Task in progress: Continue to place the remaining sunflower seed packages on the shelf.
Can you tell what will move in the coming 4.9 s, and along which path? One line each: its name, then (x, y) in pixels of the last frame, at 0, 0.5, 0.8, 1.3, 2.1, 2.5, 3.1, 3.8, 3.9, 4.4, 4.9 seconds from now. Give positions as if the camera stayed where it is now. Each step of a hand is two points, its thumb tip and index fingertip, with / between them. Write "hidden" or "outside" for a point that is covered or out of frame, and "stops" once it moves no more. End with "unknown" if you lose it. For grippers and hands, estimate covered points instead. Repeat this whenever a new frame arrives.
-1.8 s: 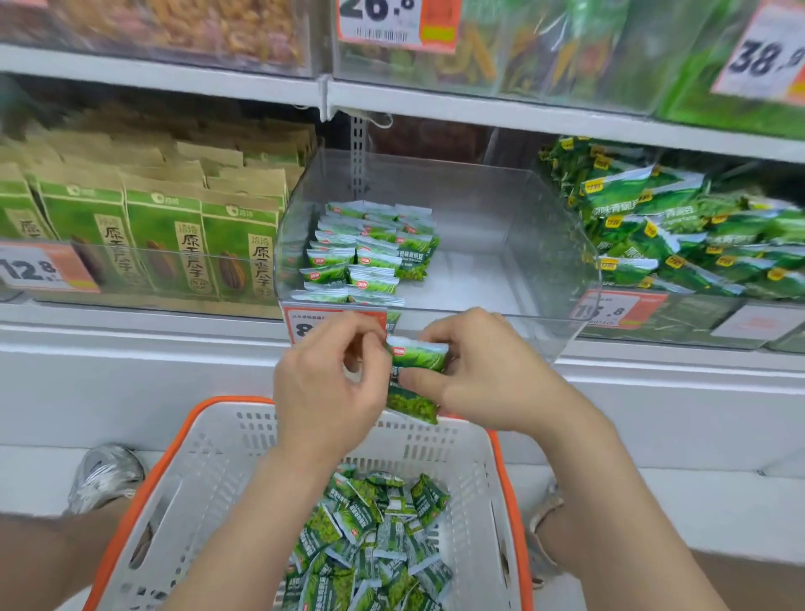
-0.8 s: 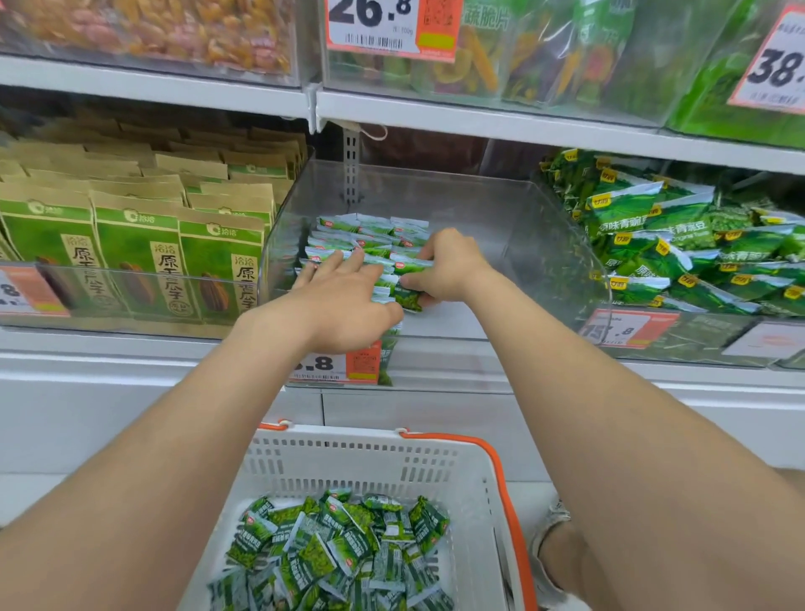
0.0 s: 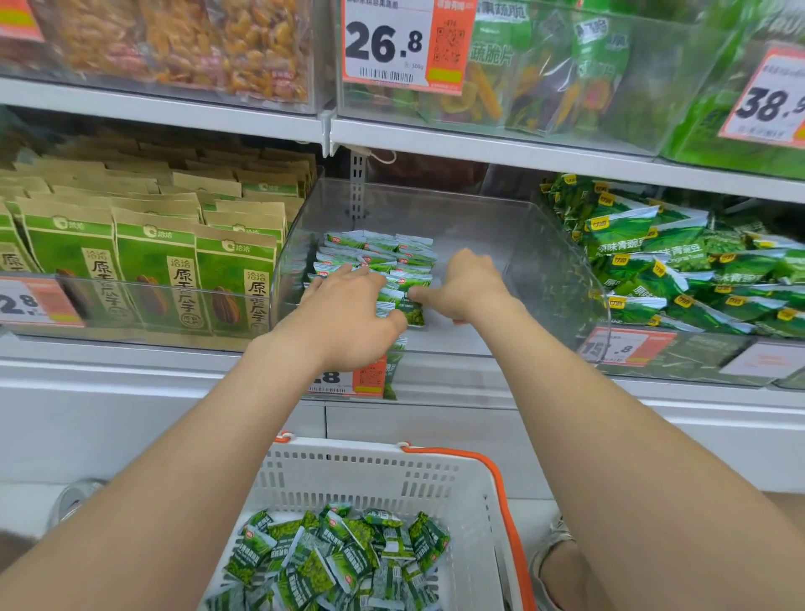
small green snack packet: hidden hidden hidden hidden (388, 532) (393, 500) (442, 379) (417, 299) (413, 295) (415, 311) (415, 311)
left hand: (404, 310)/(384, 280) (395, 351)/(400, 351) (355, 543)/(355, 535) outside (373, 527)/(384, 516) (391, 527)/(392, 509) (349, 392)/(372, 373) (388, 342)/(387, 343) (387, 342)/(388, 343) (389, 347)/(389, 332) (371, 545)/(359, 559)
right hand: (412, 288)/(447, 287) (427, 351)/(430, 373) (405, 547)/(423, 560) (410, 610)/outside (396, 524)/(392, 517) (397, 494)/(391, 499) (444, 389)/(458, 397) (412, 302)/(428, 271) (407, 300)/(428, 271) (458, 295)/(464, 312) (403, 494)/(410, 502)

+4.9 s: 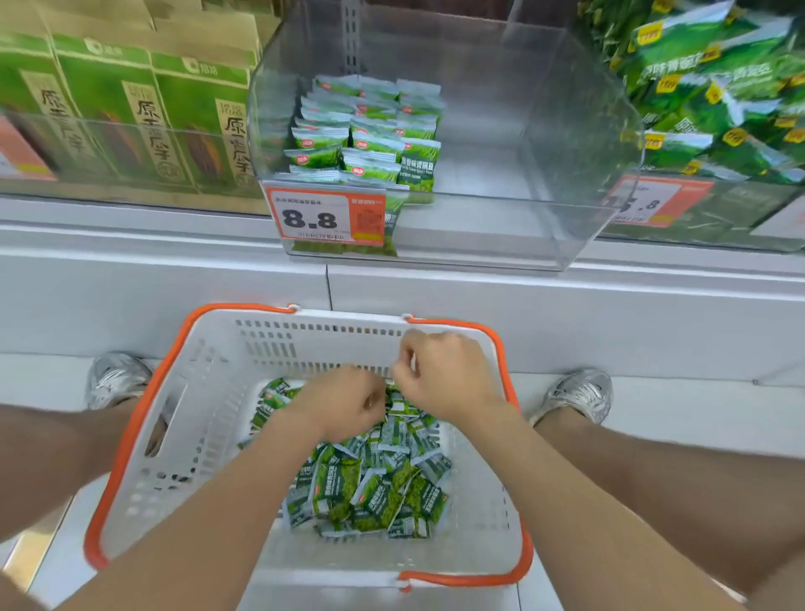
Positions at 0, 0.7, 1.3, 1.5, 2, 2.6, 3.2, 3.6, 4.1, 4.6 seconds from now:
small green snack packet: hidden hidden (400, 381) (404, 376) (423, 304) (437, 154) (414, 170) (426, 188) stops
left hand: (377, 400)/(366, 410) (332, 506)/(336, 478) (395, 374)/(386, 354) (387, 353)/(391, 348) (362, 235)/(376, 230) (377, 179)/(380, 194) (375, 177)/(378, 198) (381, 178)/(384, 184) (388, 379)/(374, 385) (367, 499)/(383, 468)
right hand: (404, 354)/(412, 362) (413, 459)/(421, 471) (409, 383)/(411, 367) (407, 382)/(407, 367) (399, 286)/(432, 290) (418, 131)/(471, 156) (397, 170)/(427, 161) (448, 110)/(454, 115) (395, 359)/(404, 367) (412, 460)/(420, 466)

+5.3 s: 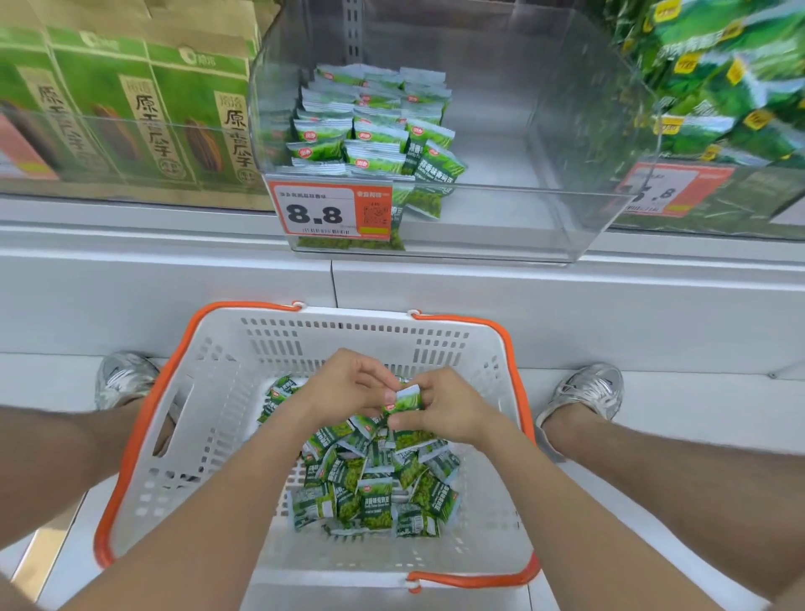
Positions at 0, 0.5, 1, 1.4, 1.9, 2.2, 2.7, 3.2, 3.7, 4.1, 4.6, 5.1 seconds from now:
small green snack packet: (407, 416) (452, 290) (456, 135) (430, 152) (426, 173) (421, 162) stops
small green snack packet: hidden hidden hidden hidden hidden hidden hidden hidden (405, 390) (417, 366) (430, 288) (440, 153)
left hand: (394, 397)/(397, 390) (430, 237)/(432, 250) (401, 175)/(401, 180) (396, 173)/(400, 184) (398, 173)/(401, 163) (418, 243)/(410, 237) (363, 441)/(377, 398) (351, 442)/(372, 422) (400, 364)/(410, 386) (411, 382)/(406, 360) (381, 274)/(407, 273) (380, 220)/(394, 181)
right hand: (389, 425)/(399, 415) (408, 316)/(407, 296) (429, 151)/(464, 143) (413, 176)/(443, 118) (443, 168)/(467, 126) (450, 188)/(447, 189) (447, 427)/(446, 435) (424, 439)/(423, 447) (401, 402)/(403, 380) (422, 366)/(421, 364) (422, 298)/(427, 276) (435, 156)/(453, 131)

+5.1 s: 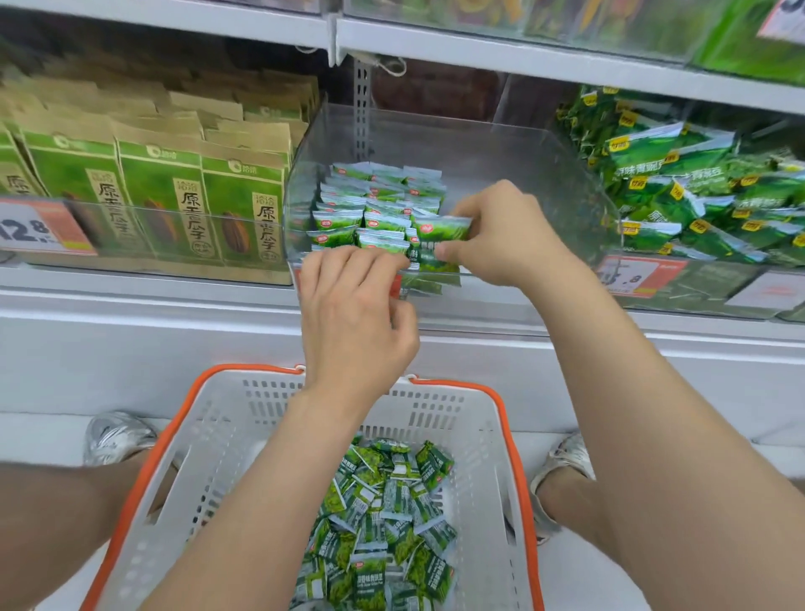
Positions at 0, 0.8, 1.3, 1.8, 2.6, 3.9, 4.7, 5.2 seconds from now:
small green snack packet: (440, 247) (423, 258) stops
small green snack packet: hidden hidden hidden (369, 464) (397, 415) (421, 283) stops
left hand: (388, 302)/(401, 269) (373, 316)/(387, 294) (335, 504)/(333, 471) (377, 485)/(373, 442) (391, 395)/(393, 386) (387, 308)/(383, 273) (356, 461)/(346, 471) (370, 484)/(384, 443)
right hand: (435, 247)/(450, 226) (449, 257)/(434, 255) (421, 460)/(412, 465) (418, 463)/(403, 455) (391, 425)/(397, 412) (419, 292)/(435, 259) (419, 467)/(429, 476) (432, 483)/(436, 491)

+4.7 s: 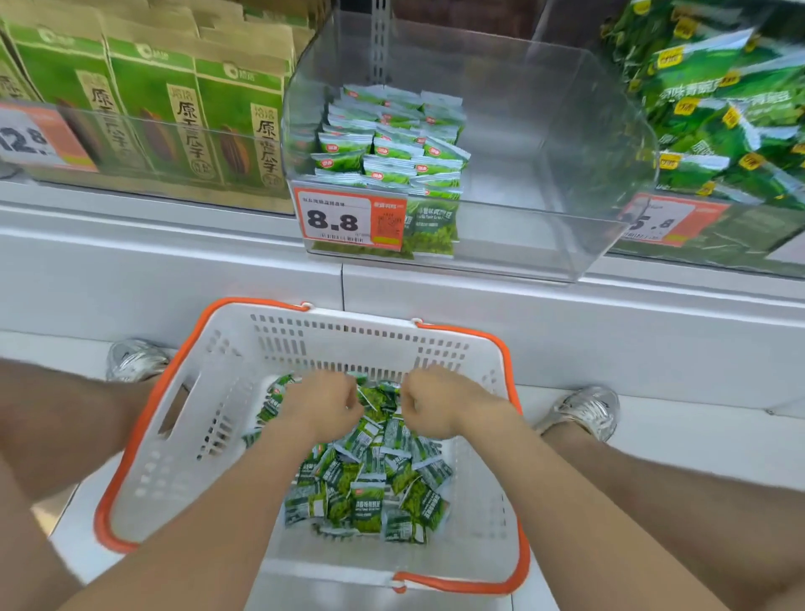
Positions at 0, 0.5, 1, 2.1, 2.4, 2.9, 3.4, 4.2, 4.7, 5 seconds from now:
small green snack packet: hidden hidden (378, 401) (454, 154) (466, 119) (440, 232) stops
left hand: (358, 399)/(348, 407) (372, 423)/(388, 387) (346, 405)/(369, 397) (441, 171)/(431, 184) (422, 154)/(416, 141) (396, 233)/(387, 217) (399, 224)/(385, 207) (377, 353)/(387, 339) (327, 486)/(363, 448) (353, 483)/(348, 478)
right hand: (419, 407)/(428, 415) (431, 425)/(435, 432) (417, 382)/(412, 386) (436, 147)/(454, 142) (471, 122)/(477, 90) (448, 233)/(456, 205) (470, 141)/(471, 165) (452, 342)/(457, 346) (425, 415)/(422, 418) (416, 408)/(413, 410)

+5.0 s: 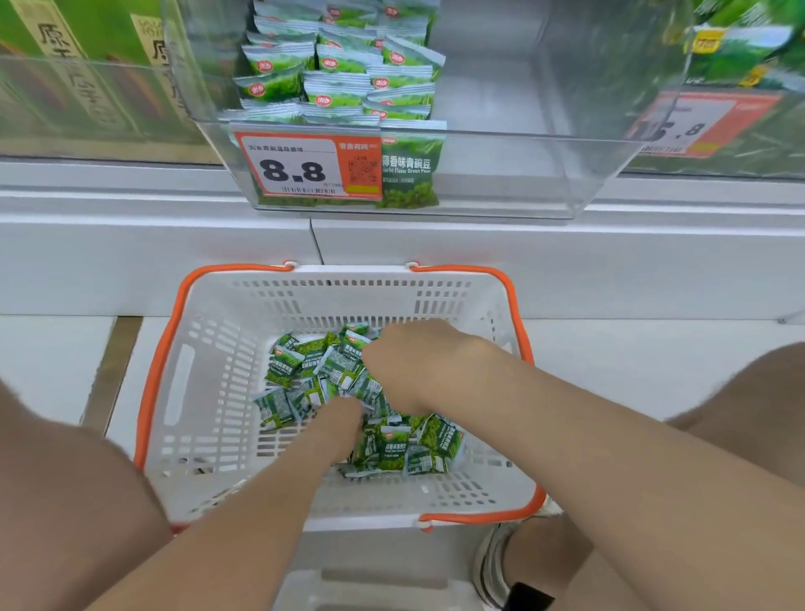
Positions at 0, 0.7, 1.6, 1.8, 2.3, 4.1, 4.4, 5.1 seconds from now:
small green snack packet: hidden (398, 300) (484, 15) (487, 40) (451, 17) stops
small green snack packet: hidden hidden hidden hidden hidden hidden (428, 447) (367, 282)
left hand: (357, 432)/(352, 426) (391, 261)/(405, 270) (372, 63)/(357, 76) (422, 45)/(428, 66) (446, 80)/(434, 79) unknown
right hand: (405, 370)/(400, 375) (412, 301)/(431, 281) outside (498, 11)/outside outside (448, 451)/(425, 452) (431, 469)/(416, 460) (356, 246)/(355, 279)

